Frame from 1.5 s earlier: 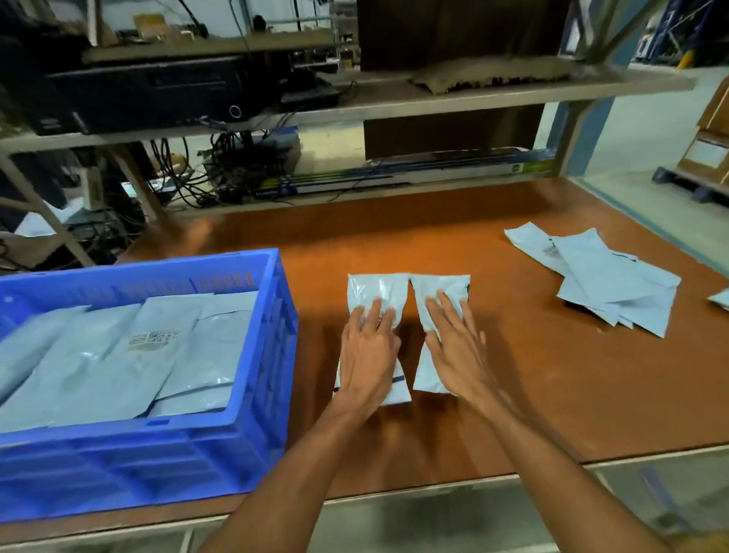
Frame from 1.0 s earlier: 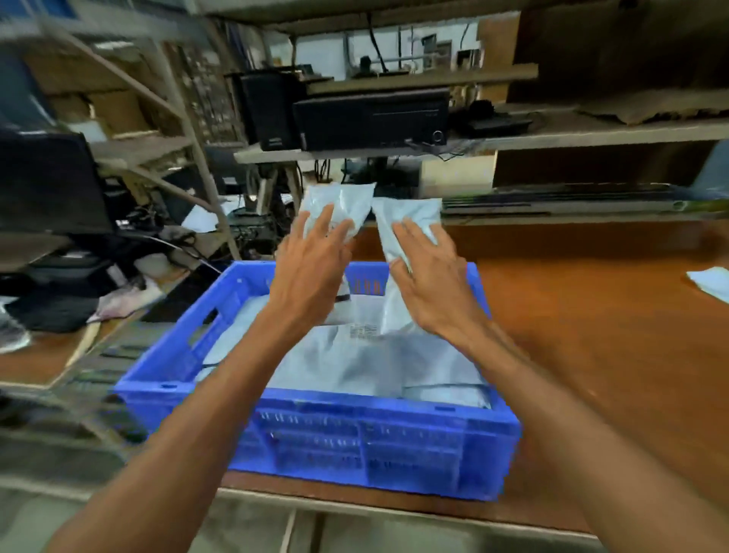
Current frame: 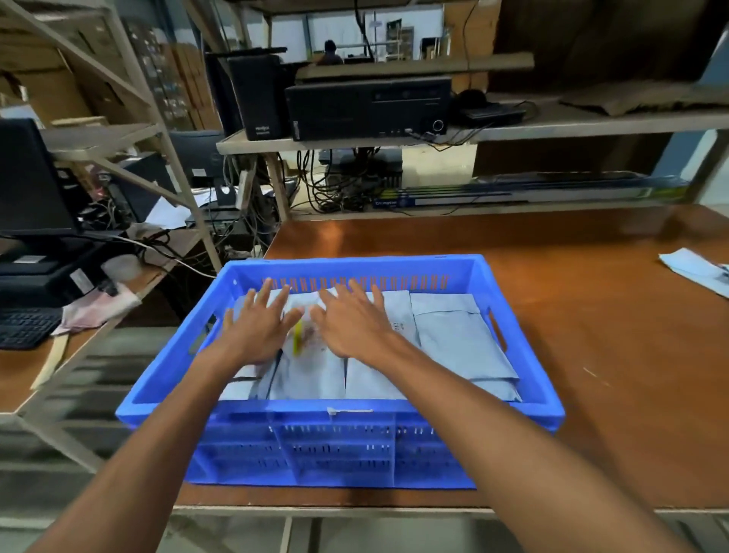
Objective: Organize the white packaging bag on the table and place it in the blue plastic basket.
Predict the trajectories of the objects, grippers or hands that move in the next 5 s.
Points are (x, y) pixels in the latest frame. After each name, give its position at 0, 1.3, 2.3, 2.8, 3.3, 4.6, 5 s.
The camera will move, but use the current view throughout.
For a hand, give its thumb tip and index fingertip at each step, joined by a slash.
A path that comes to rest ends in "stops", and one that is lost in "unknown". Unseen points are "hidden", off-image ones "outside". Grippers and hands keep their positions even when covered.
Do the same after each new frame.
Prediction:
white bag with black stripe and code: (245, 348) hidden hidden hidden hidden (228, 345) (228, 345)
white bag with yellow label: (310, 356) hidden hidden (310, 335) stops
plain white bag: hidden outside (629, 373) (627, 417) (629, 420) (384, 339) (375, 349)
white bag with yellow label and black stripe: hidden outside outside outside outside (451, 346) (465, 347)
white bag with black stripe: hidden outside (622, 365) stops
left hand: (295, 313)/(290, 288) outside (639, 408)/(618, 378) (649, 437)/(604, 384) (633, 438)/(607, 400) (408, 345)/(394, 330) (468, 304)/(448, 268)
right hand: (314, 306)/(324, 296) outside (705, 409)/(696, 376) outside outside/(728, 399) (417, 341)/(419, 310) (509, 263)/(499, 240)

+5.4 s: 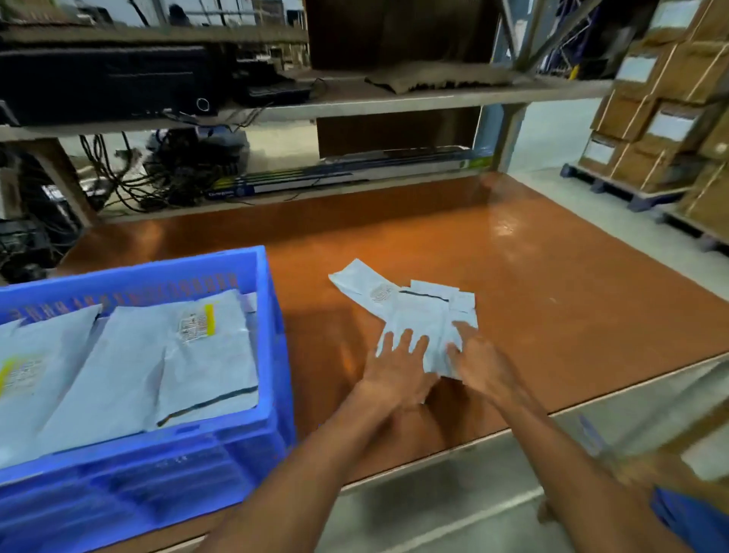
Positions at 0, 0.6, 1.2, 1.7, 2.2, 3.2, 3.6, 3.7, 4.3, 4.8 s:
white bag with black stripe: (412, 328) (377, 358) (367, 365) (340, 294) outside outside outside stops
glossy white bag with flap: (458, 331) (465, 349) (464, 344) (438, 275) (60, 298) outside (1, 396) stops
white bag with QR code: (367, 287) (367, 287) (367, 287) (367, 287) (367, 287) (367, 287) (367, 287) (367, 287) (382, 296) (378, 324)
plain white bag: (434, 290) (434, 290) (434, 290) (434, 290) (434, 290) (434, 290) (434, 290) (434, 290) (464, 328) (458, 339)
left hand: (436, 368)/(424, 333) (420, 363)/(399, 329) (397, 377)/(393, 348) (365, 296)/(361, 266) outside outside (335, 297)/(330, 275) (385, 307)/(382, 289) (422, 314)/(408, 298) (403, 337)/(387, 316)
right hand: (451, 344)/(457, 322) (445, 347)/(451, 318) (456, 351)/(452, 323) (433, 285)/(429, 259) (45, 299)/(58, 265) outside/(7, 313) (372, 304)/(375, 283) (401, 332)/(409, 312) (453, 329)/(452, 311) (439, 344)/(435, 322)

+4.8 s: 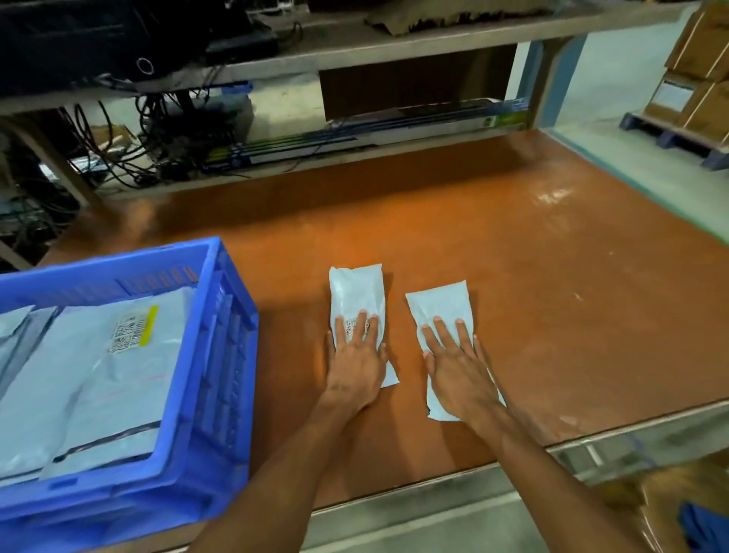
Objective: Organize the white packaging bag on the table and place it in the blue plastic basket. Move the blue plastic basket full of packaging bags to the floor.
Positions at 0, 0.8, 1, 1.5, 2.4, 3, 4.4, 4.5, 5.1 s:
blue plastic basket: (120, 399) (120, 399) (120, 399) (120, 399) (143, 381) (153, 383) outside outside outside
white bag with QR code: (360, 323) (17, 287) (65, 346) (103, 350) outside stops
plain white bag: (450, 345) (61, 288) (101, 339) (141, 351) outside stops
left hand: (385, 341)/(372, 313) outside (7, 380)/(62, 351) (76, 379)/(83, 341) outside outside outside outside outside
right hand: (426, 350)/(427, 322) (39, 297)/(41, 257) (73, 336)/(98, 304) (111, 367)/(131, 325) (193, 325)/(197, 268) (211, 321)/(219, 268) unknown

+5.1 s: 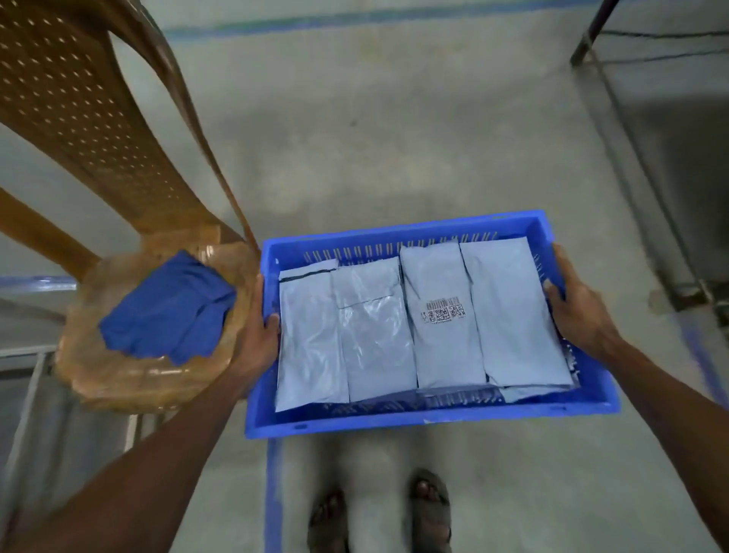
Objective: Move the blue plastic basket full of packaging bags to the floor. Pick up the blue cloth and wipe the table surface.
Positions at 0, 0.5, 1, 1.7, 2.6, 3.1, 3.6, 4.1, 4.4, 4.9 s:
blue plastic basket: (421, 325) (397, 337) (398, 341) (334, 336) (334, 336) (334, 336) hidden hidden hidden hidden
blue cloth: (169, 310) (169, 310) (169, 310) (192, 314) (148, 294) outside hidden hidden hidden hidden
left hand: (276, 315)/(260, 274) (311, 328)/(303, 304) (315, 335)/(310, 316) (134, 334)/(129, 318) outside unknown
right hand: (549, 284)/(559, 244) (481, 314)/(486, 289) (472, 324)/(479, 299) (203, 302)/(190, 281) (65, 278)/(4, 280) unknown

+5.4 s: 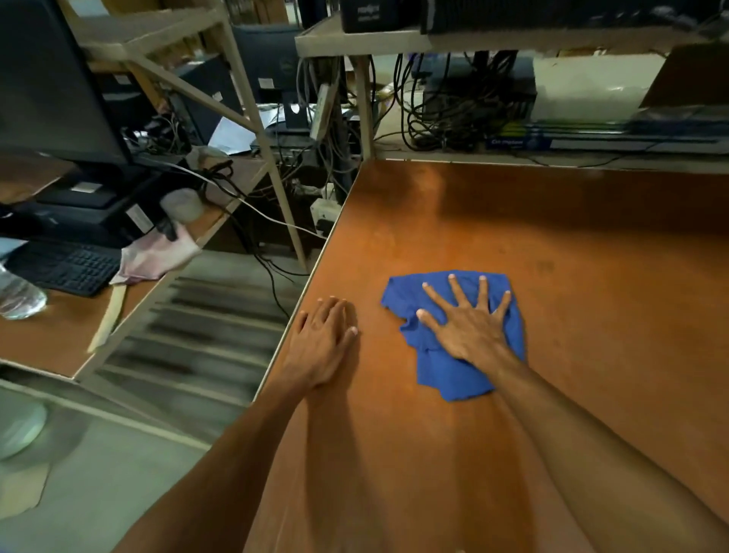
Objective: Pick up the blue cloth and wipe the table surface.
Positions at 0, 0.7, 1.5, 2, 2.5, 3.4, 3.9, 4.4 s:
blue cloth: (456, 331) (435, 243) (461, 335) (366, 301) (408, 330) (288, 541) (519, 500) (560, 365)
left hand: (354, 327)/(343, 301) (359, 302)/(345, 274) (351, 318)/(335, 291) (335, 338)/(317, 305) (328, 336)/(322, 311) (316, 375)/(317, 353) (374, 404)/(364, 357) (441, 333)/(427, 296)
right hand: (419, 311)/(429, 281) (410, 228)/(422, 210) (426, 313)/(439, 283) (338, 291)/(340, 264) (373, 314)/(383, 284) outside/(235, 494) (475, 461)/(488, 408) (522, 343)/(525, 308)

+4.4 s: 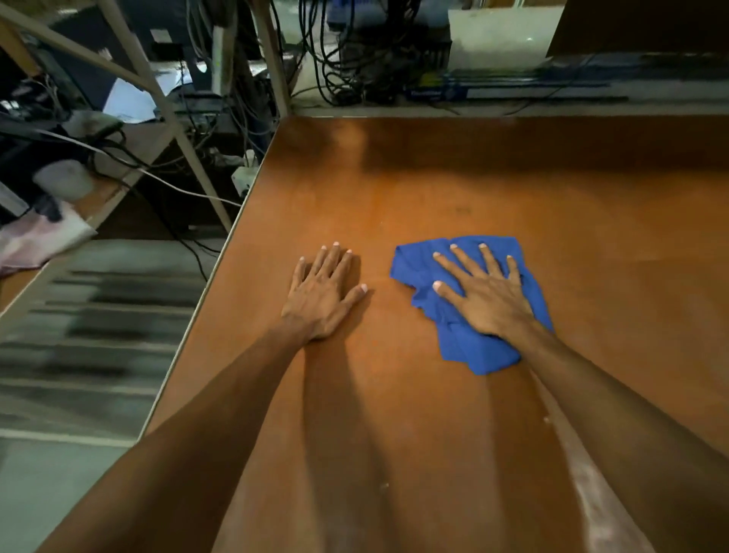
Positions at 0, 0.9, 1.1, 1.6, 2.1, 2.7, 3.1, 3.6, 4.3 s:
blue cloth: (474, 300) (466, 240) (499, 268) (483, 415) (543, 446) (660, 505) (665, 345) (590, 236) (675, 309)
left hand: (363, 285)/(347, 250) (383, 253)/(367, 228) (380, 261)/(367, 242) (365, 376)/(354, 336) (365, 383)/(355, 342) (504, 381)/(481, 333) (526, 310)/(500, 274) (539, 267)/(513, 235) (551, 280)/(519, 251)
right hand: (438, 283)/(441, 250) (440, 232)/(436, 205) (466, 252)/(474, 221) (442, 412)/(431, 356) (499, 420)/(505, 366) (608, 496)/(591, 429) (628, 325)/(623, 285) (566, 229)/(555, 201) (641, 297)/(629, 259)

